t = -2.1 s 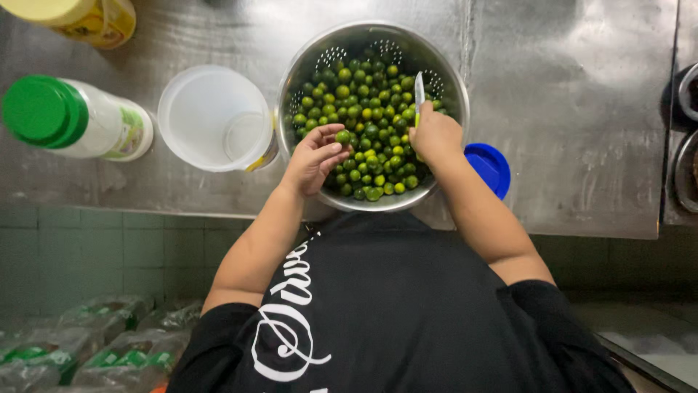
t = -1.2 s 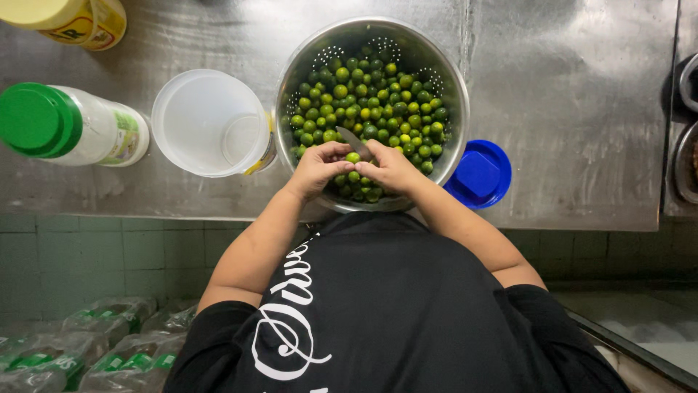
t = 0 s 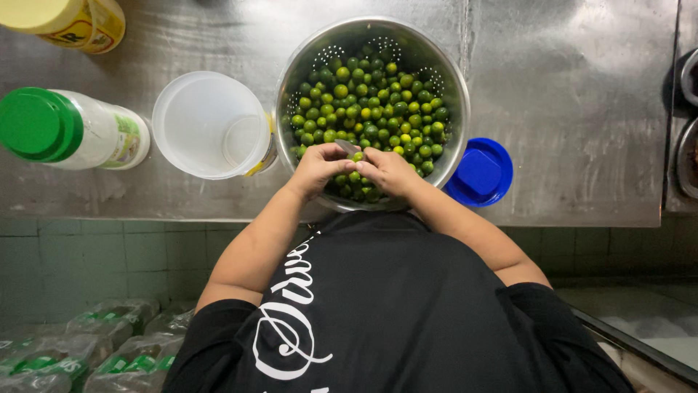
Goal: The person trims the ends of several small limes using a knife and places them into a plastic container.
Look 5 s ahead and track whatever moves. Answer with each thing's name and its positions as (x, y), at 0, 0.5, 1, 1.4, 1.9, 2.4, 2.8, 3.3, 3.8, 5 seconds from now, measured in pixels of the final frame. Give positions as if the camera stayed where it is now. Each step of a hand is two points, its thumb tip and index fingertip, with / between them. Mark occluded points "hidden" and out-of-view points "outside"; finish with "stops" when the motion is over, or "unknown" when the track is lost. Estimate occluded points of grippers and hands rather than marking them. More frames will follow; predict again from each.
small knife with green handle: (356, 152) (388, 137) (384, 139) (374, 141) (369, 145) (374, 143) (373, 143) (367, 148) (376, 140) (394, 131)
small green lime: (357, 157) (215, 136) (236, 161) stops
small green lime: hidden hidden hidden (348, 139) (358, 152) (362, 153) (364, 154) (363, 156) (347, 147) (374, 132)
left hand: (350, 164)/(355, 153) (226, 144)/(221, 127) (325, 141)/(332, 119) (351, 152)/(347, 132) (354, 161)/(357, 140) (356, 161)/(364, 142) (357, 162)/(366, 145) (359, 165)/(363, 153) (349, 159)/(353, 139) (372, 132)/(376, 117)
right hand: (359, 166)/(366, 169) (384, 151)/(387, 153) (389, 149)/(386, 154) (374, 155)/(376, 150) (363, 160)/(372, 151) (364, 163)/(378, 152) (365, 165)/(378, 154) (363, 164)/(368, 161) (373, 154)/(377, 149) (392, 146)/(388, 145)

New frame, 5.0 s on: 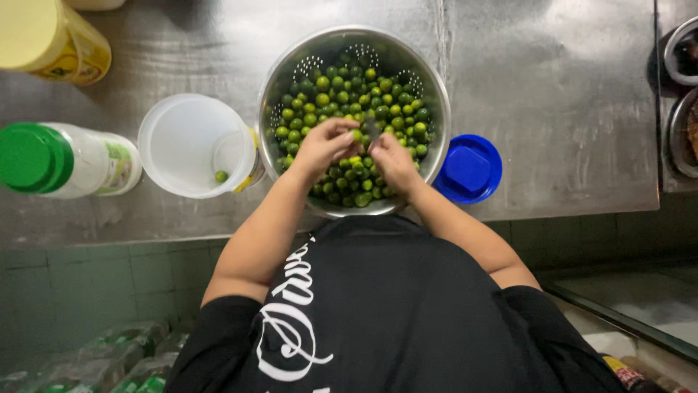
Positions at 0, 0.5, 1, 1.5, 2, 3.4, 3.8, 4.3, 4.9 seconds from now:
small knife with green handle: (374, 133) (358, 145) (352, 151) (345, 152) (397, 132) (355, 153) (352, 156) (343, 160) (390, 133)
small green lime: (356, 135) (348, 151) (347, 155) (349, 151) hidden (236, 157) stops
small green lime: hidden hidden hidden hidden hidden (347, 161) (346, 161) (348, 161) (287, 148)
left hand: (352, 135)/(355, 121) (338, 159)/(344, 140) (338, 161)/(342, 144) (340, 159)/(344, 143) (222, 154)/(213, 137) (340, 168)/(344, 151) (339, 169)/(342, 152) (341, 170)/(345, 155) (257, 151)/(253, 134)
right hand: (373, 148)/(370, 148) (347, 165)/(365, 154) (346, 166)/(358, 164) (347, 164)/(358, 166) (386, 136)/(388, 137) (347, 171)/(361, 159) (347, 169)/(358, 165) (349, 171)/(356, 175) (381, 136)/(386, 141)

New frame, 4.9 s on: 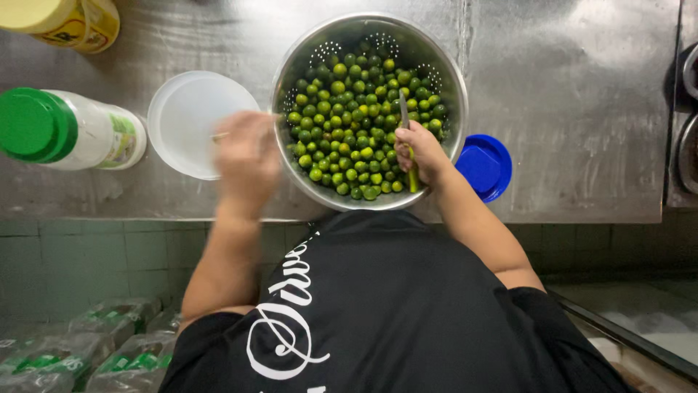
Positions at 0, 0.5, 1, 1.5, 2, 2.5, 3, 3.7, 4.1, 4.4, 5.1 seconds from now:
small knife with green handle: (406, 129) (399, 129) (370, 133) (369, 135) (369, 138) (370, 137) (364, 138) (405, 122) (383, 133) (379, 134) (370, 136)
small green lime: (301, 137) (241, 119) stops
small green lime: hidden (351, 118) (359, 137) (359, 142) (359, 143) (360, 141) (362, 144) (221, 126) (244, 132) stops
small green lime: hidden hidden hidden hidden hidden hidden hidden hidden hidden (351, 121) (361, 145)
left hand: (273, 138)/(271, 119) (349, 126)/(350, 109) (350, 138)/(352, 132) (351, 146)/(355, 135) (352, 145)/(357, 135) (352, 142)/(357, 132) (353, 144)/(354, 138) (230, 128)/(228, 116) (343, 126)/(353, 111) (355, 129)/(350, 115) (356, 153)/(361, 136)
right hand: (397, 132)/(401, 136) (391, 141)/(393, 139) (361, 147)/(372, 141) (358, 151)/(374, 144) (359, 151)/(373, 148) (361, 149)/(371, 149) (361, 149)/(371, 155) (403, 128)/(402, 140) (385, 144)/(380, 147) (381, 146)/(375, 149) (364, 155)/(376, 149)

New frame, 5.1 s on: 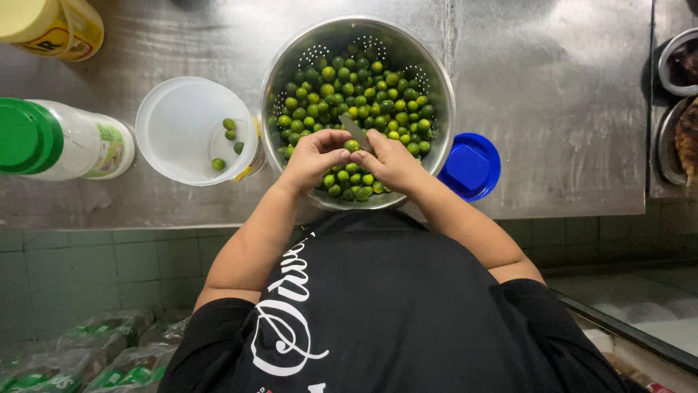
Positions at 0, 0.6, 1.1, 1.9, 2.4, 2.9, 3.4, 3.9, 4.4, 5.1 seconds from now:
small knife with green handle: (360, 136) (353, 143) (384, 128) (380, 133) (366, 140) (364, 143) (359, 143) (352, 140) (375, 129) (371, 133)
small green lime: (351, 145) (352, 148) (248, 128) (214, 141) stops
small green lime: hidden hidden hidden (356, 137) (356, 145) (355, 151) (353, 148) (355, 145) (215, 119) hidden
left hand: (346, 153)/(351, 137) (346, 156)/(349, 143) (253, 142)/(242, 123) (357, 145)/(358, 135) (347, 151)/(353, 137) (346, 156)/(351, 143) (345, 151)/(346, 141) (347, 149)/(351, 136) (225, 123)/(223, 105) (352, 154)/(345, 143)
right hand: (355, 155)/(366, 149) (353, 156)/(364, 164) (376, 139)/(379, 145) (373, 150)/(376, 138) (358, 156)/(367, 148) (354, 159)/(368, 151) (352, 156)/(367, 158) (353, 153)/(362, 158) (377, 136)/(377, 148) (373, 141)/(370, 145)

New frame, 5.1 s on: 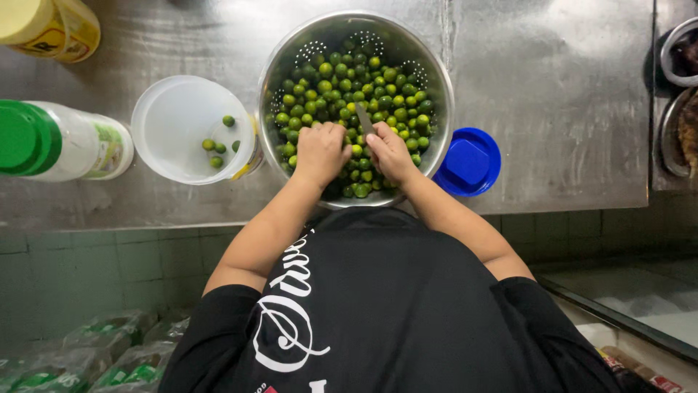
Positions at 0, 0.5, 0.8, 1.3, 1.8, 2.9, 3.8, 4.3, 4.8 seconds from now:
small knife with green handle: (368, 128) (358, 139) (358, 138) (353, 137) (345, 139) (376, 124) (357, 126) stops
left hand: (349, 150)/(341, 138) (341, 149)/(344, 131) (341, 151)/(348, 136) (339, 146)/(342, 131) (341, 146)/(345, 134) (356, 160)/(346, 149) (341, 142)/(348, 126) (344, 148)/(353, 130) (347, 147)/(352, 135)
right hand: (370, 136)/(367, 140) (350, 155)/(359, 153) (351, 156)/(362, 149) (346, 149)/(360, 151) (346, 151)/(356, 157) (379, 131)/(371, 135) (351, 144)/(363, 135) (351, 149)/(362, 139) (352, 148)/(364, 147)

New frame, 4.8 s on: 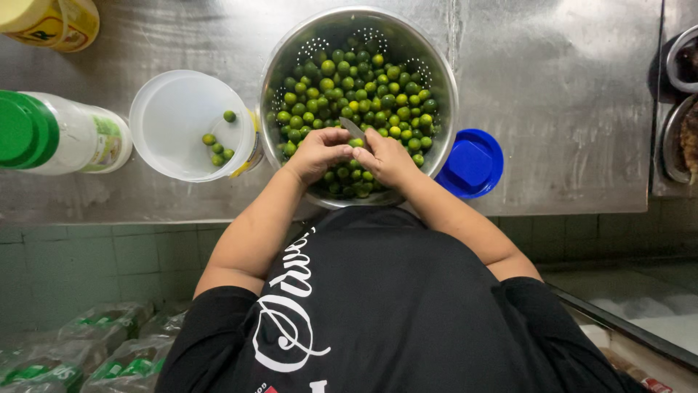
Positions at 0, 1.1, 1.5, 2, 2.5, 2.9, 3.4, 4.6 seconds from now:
small knife with green handle: (359, 133) (371, 129) (374, 127) (362, 132) (358, 135) (352, 135) (377, 121) (363, 132)
small yellow-green lime: (356, 143) (212, 134) stops
small green lime: hidden hidden hidden (352, 143) (349, 142) (352, 142) hidden (225, 166)
left hand: (349, 149)/(355, 137) (270, 121)/(269, 113) (337, 137)/(337, 128) (347, 148)/(353, 133) (344, 148)/(348, 135) (345, 148)/(350, 134) (316, 140)/(309, 119) (346, 142)/(347, 129)
right hand: (354, 150)/(366, 150) (368, 134)/(370, 143) (377, 135)/(374, 144) (358, 152)/(360, 139) (351, 149)/(361, 147) (350, 147)/(361, 153) (376, 129)/(379, 140) (359, 147)/(356, 141)

